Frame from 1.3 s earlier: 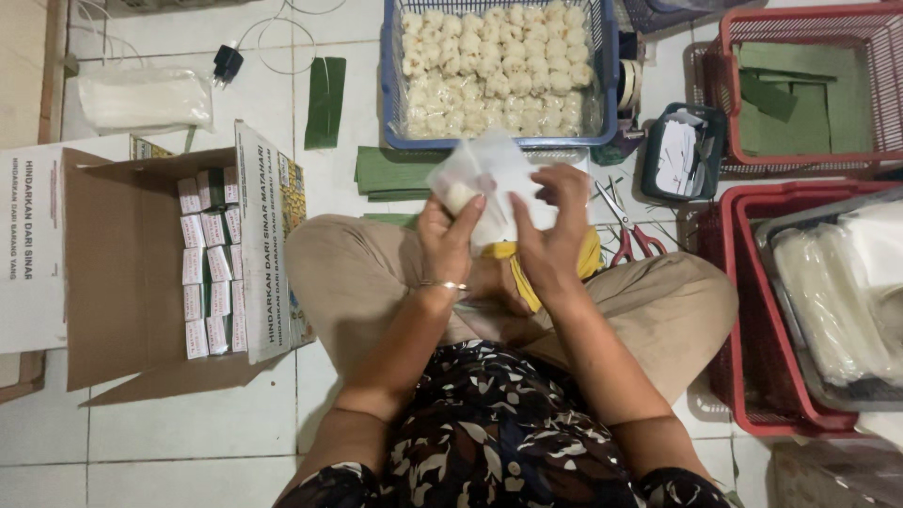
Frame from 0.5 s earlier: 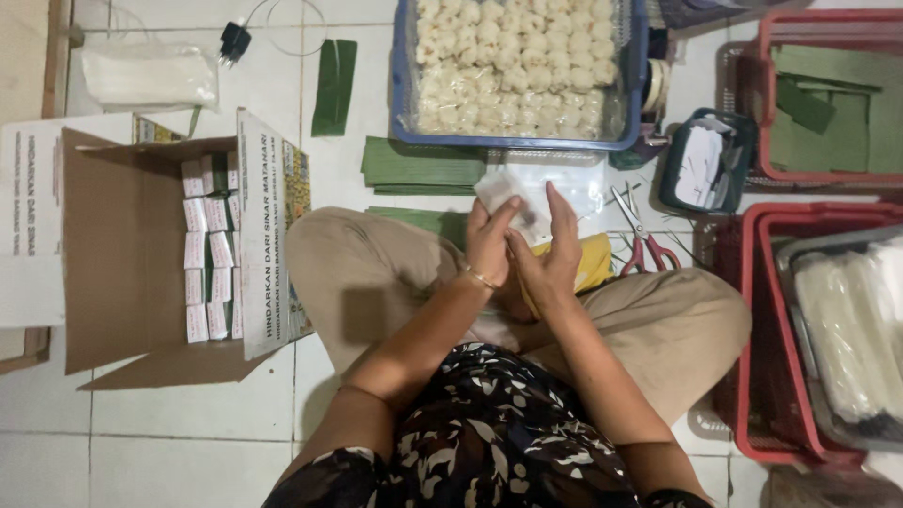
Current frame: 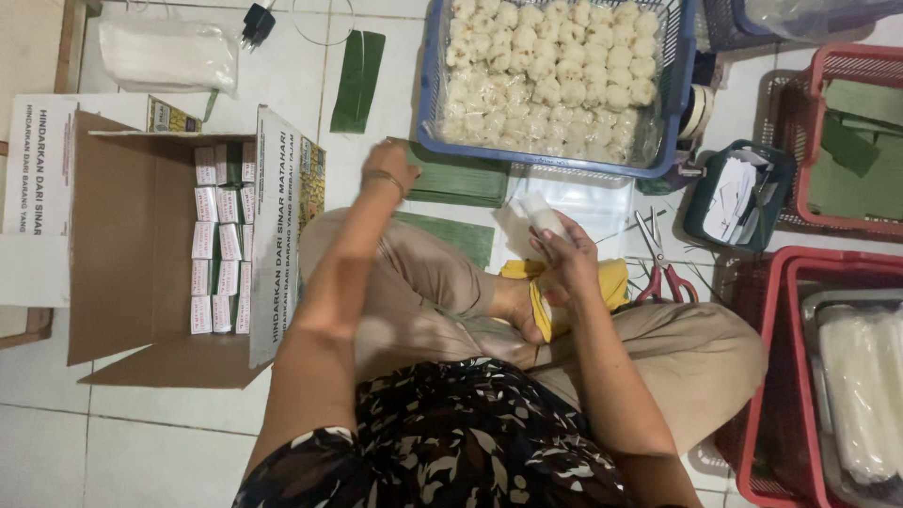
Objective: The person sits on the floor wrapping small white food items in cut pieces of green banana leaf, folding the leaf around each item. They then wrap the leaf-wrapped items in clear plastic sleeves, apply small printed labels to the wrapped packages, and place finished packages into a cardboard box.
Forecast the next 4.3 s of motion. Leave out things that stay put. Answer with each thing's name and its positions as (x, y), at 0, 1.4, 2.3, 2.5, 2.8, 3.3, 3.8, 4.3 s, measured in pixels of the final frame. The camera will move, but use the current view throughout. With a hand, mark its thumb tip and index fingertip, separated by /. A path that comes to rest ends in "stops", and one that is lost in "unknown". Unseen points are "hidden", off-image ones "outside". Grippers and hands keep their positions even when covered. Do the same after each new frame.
white food item in clear film: (545, 224) (503, 225) hidden hidden hidden hidden hidden hidden
green banana leaf piece: (456, 176) (451, 253) (508, 265) (506, 273) (505, 264) (541, 234) (547, 245) (561, 223)
left hand: (422, 169)/(410, 150) (466, 214)/(518, 189) (512, 255)/(510, 209) (511, 270)/(515, 222) (498, 265)/(497, 229) (543, 232)/(524, 192) (541, 251)/(528, 190) (524, 197)/(514, 181)
right hand: (547, 232)/(550, 211) (507, 239)/(521, 213) (546, 251)/(545, 231) (540, 267)/(542, 256) (553, 246)/(557, 240) (548, 274)/(561, 254) (539, 262)/(551, 234) (558, 219)/(573, 209)

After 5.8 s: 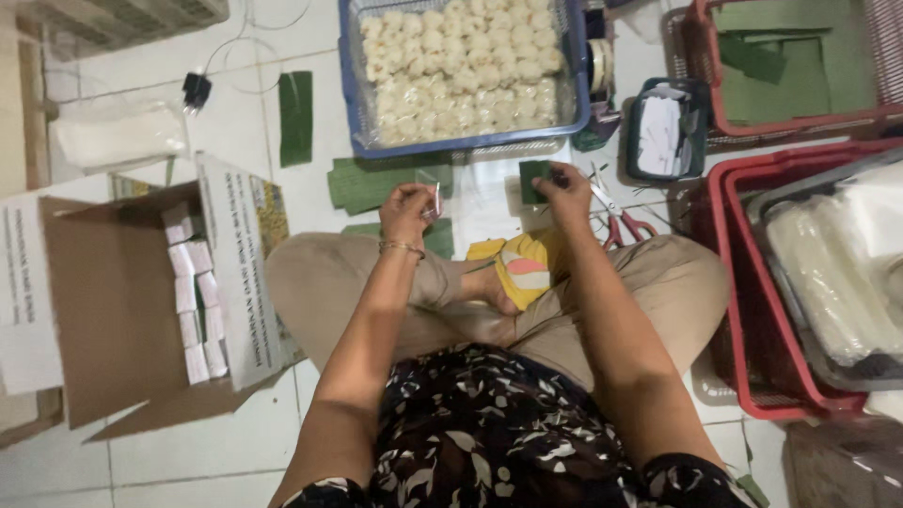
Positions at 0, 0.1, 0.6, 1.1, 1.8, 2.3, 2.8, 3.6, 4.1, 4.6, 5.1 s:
green banana leaf piece: (536, 181) (527, 178) (454, 216) (452, 221) (440, 255) (457, 256) (463, 243) (423, 240) (412, 240) (401, 239) (467, 234)
clear plastic sleeve: (430, 200) (428, 206) (452, 211) (452, 219) (441, 252) (457, 254) (463, 241) (422, 238) (409, 238) (398, 239) (467, 233)
small printed white label: hidden hidden hidden hidden hidden hidden (670, 135) (463, 231) (422, 234) (407, 228) hidden
left hand: (434, 185)/(428, 181) (423, 197)/(415, 194) (446, 230)/(431, 200) (461, 225)/(443, 181) (451, 258)/(443, 228) (465, 259)/(462, 232) (472, 243)/(464, 208) (441, 247)/(406, 190) (438, 247)/(400, 189) (426, 238)/(396, 201) (456, 228)/(451, 213)
right hand: (529, 173)/(542, 153) (528, 176)/(537, 156) (471, 227)/(487, 210) (475, 226)/(476, 216) (649, 133)/(648, 134) (662, 132)/(661, 131) (668, 119)/(677, 126) (470, 222)/(470, 202) (440, 231)/(440, 217) (424, 284)/(429, 227) (470, 236)/(476, 191)

